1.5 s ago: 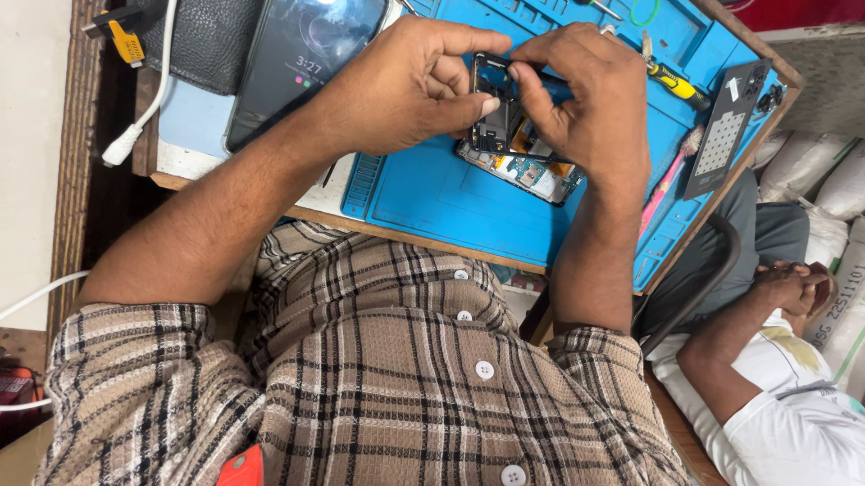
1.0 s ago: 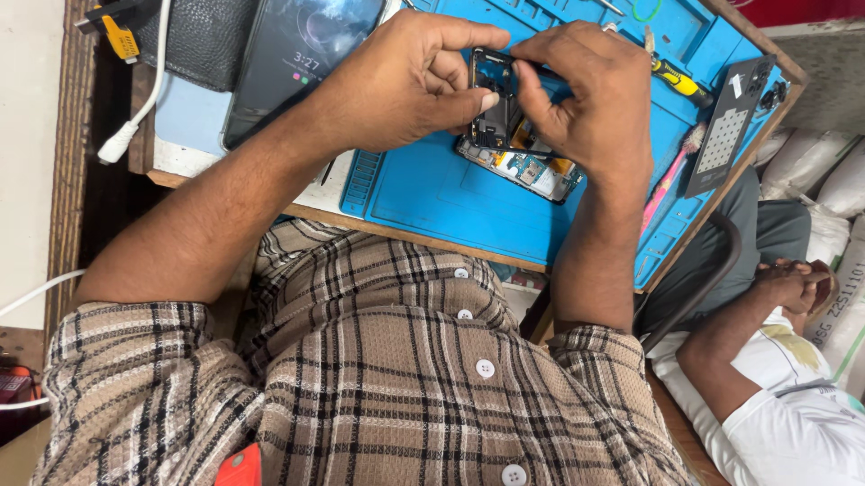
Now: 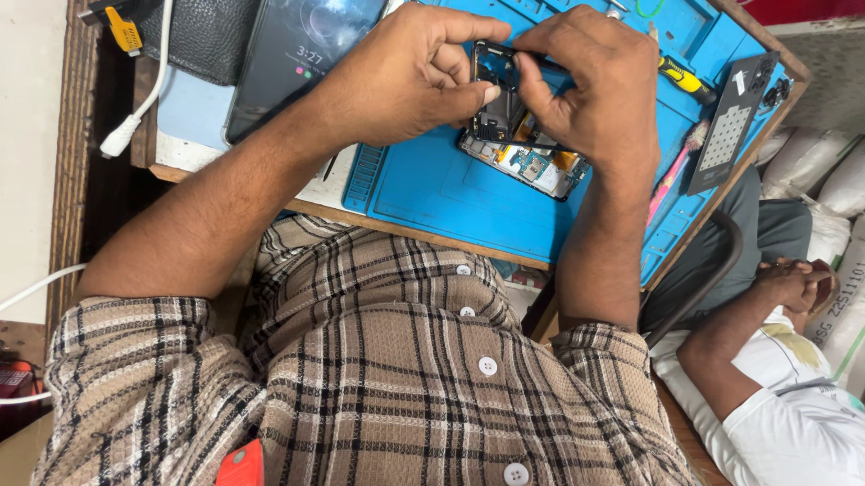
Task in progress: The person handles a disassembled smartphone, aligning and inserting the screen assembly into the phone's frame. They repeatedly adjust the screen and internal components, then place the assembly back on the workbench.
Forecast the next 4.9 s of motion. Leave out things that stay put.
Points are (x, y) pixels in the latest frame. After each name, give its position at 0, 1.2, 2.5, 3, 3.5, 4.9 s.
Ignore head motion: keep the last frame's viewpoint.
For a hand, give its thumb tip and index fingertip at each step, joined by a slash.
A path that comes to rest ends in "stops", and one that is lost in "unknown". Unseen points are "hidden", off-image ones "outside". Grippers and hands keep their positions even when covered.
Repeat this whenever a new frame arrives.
right hand: (527, 59)/(526, 46) (526, 40)/(527, 35) (525, 53)/(522, 46) (527, 50)/(518, 39) (522, 57)/(521, 50) (507, 58)/(510, 52)

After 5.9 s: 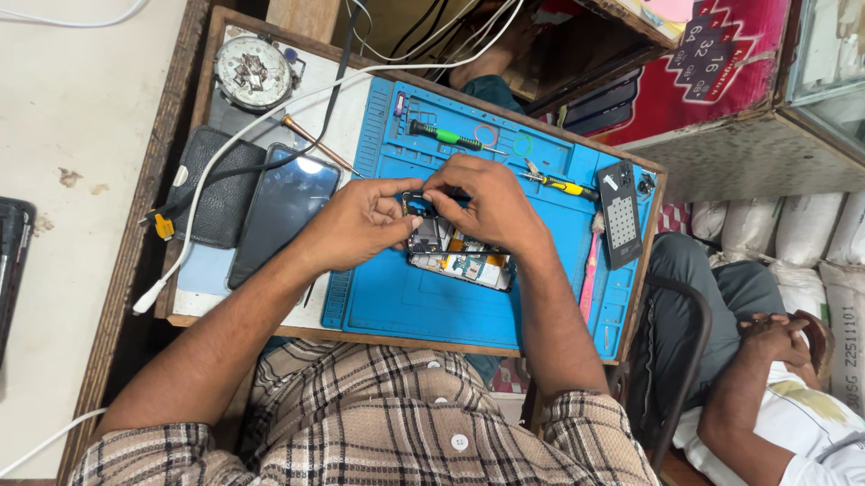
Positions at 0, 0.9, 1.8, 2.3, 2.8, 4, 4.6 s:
right hand: (428, 199)/(431, 188) (519, 153)/(506, 153) (519, 159)/(507, 155) (513, 161)/(505, 153) (497, 170)/(499, 162) (436, 206)/(436, 197) (441, 209)/(437, 198)

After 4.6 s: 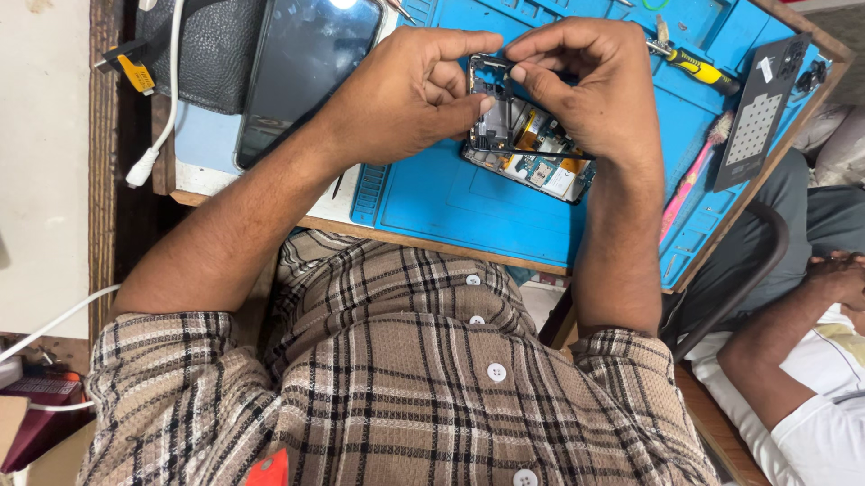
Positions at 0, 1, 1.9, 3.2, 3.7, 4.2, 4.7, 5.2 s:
black phone mid-frame: (534, 111) (532, 109) (533, 107) (527, 132) (523, 155) (522, 147) (519, 150) (506, 151)
left hand: (484, 104)/(497, 38) (481, 103)/(496, 37) (483, 104)/(498, 38) (470, 81)/(486, 72) (473, 85)/(460, 93) (469, 76)/(477, 81) (470, 86)/(472, 86) (469, 77)/(450, 100)
right hand: (518, 69)/(516, 50) (520, 67)/(521, 56) (511, 63)/(515, 51) (532, 84)/(519, 64) (529, 113)/(513, 87) (531, 97)/(514, 91) (524, 98)/(520, 88) (505, 95)/(504, 90)

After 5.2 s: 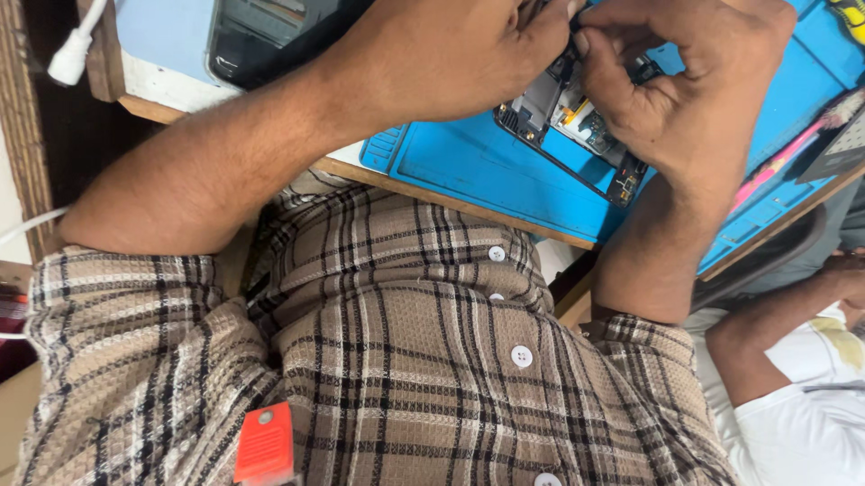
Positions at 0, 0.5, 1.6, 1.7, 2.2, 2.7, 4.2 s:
black phone mid-frame: (582, 115) (587, 114) (572, 128) (573, 129) (573, 131) (573, 128) (563, 124)
left hand: (566, 1)/(525, 29) outside/(539, 28) (565, 27)/(596, 13) (562, 38)/(604, 3) (559, 28)/(518, 81) (561, 25)/(510, 80) (540, 2)/(503, 64)
right hand: (600, 36)/(602, 29) (600, 22)/(601, 1) (585, 45)/(584, 46) (582, 49)/(585, 49) (579, 51)/(584, 49) (585, 37)/(583, 43) (572, 44)/(577, 22)

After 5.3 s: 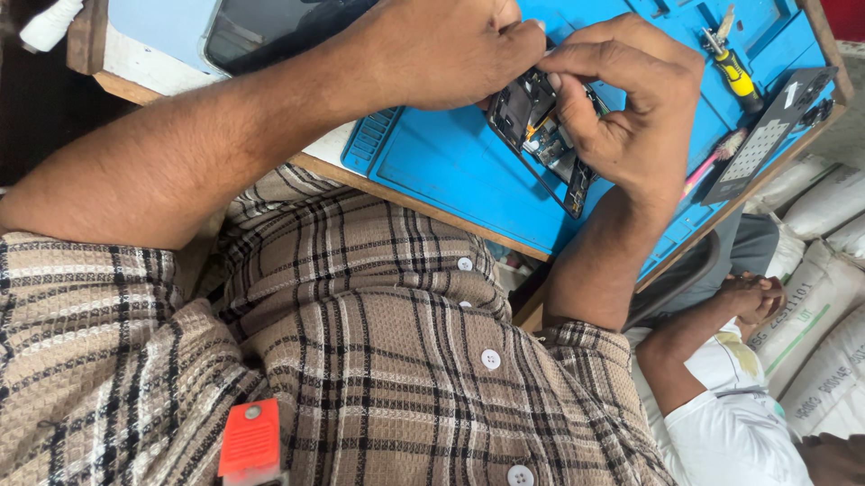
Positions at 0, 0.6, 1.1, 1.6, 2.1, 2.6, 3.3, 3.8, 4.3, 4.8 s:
left hand: (525, 30)/(487, 80) (533, 23)/(483, 73) (539, 2)/(503, 46) (532, 15)/(497, 58) (533, 11)/(484, 64) (532, 10)/(483, 63) (533, 12)/(484, 62) (533, 12)/(486, 65) (531, 10)/(486, 63) (532, 11)/(490, 58)
right hand: (560, 74)/(554, 62) (561, 72)/(563, 62) (560, 51)/(564, 49) (551, 55)/(553, 63) (583, 42)/(578, 42) (556, 79)/(564, 61) (559, 67)/(558, 57) (557, 73)/(559, 57) (567, 60)/(567, 46) (572, 67)/(570, 52)

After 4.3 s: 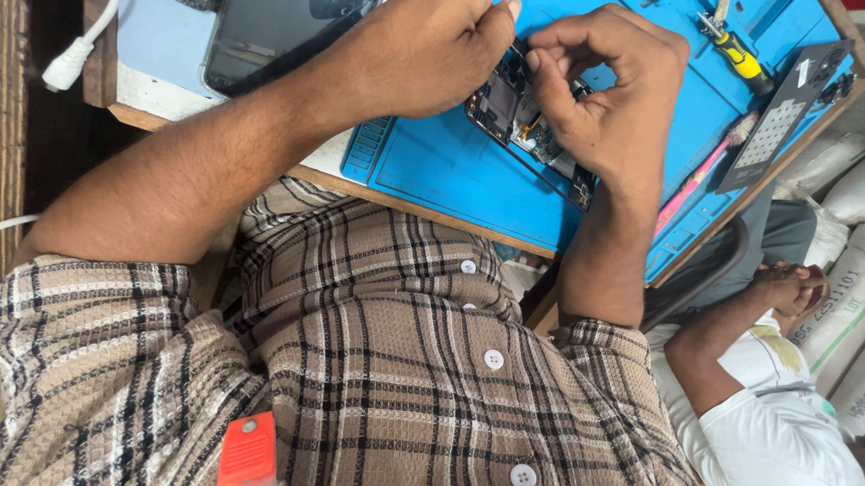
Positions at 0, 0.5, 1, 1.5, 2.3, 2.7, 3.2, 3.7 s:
black phone mid-frame: (541, 119) (542, 121) (543, 118) (546, 120) (571, 109) (584, 101) (648, 105) (638, 105)
left hand: (504, 6)/(467, 63) (506, 7)/(470, 58) (506, 9)/(472, 57) (510, 8)/(463, 66) outside (553, 15)/(525, 14) (523, 117)/(581, 28) (499, 137)/(576, 61)
right hand: (546, 52)/(543, 38) (552, 59)/(548, 44) (544, 53)/(537, 39) (557, 47)/(548, 32) (605, 172)/(665, 43) (588, 177)/(659, 89) (622, 130)/(706, 87) (623, 133)/(701, 97)

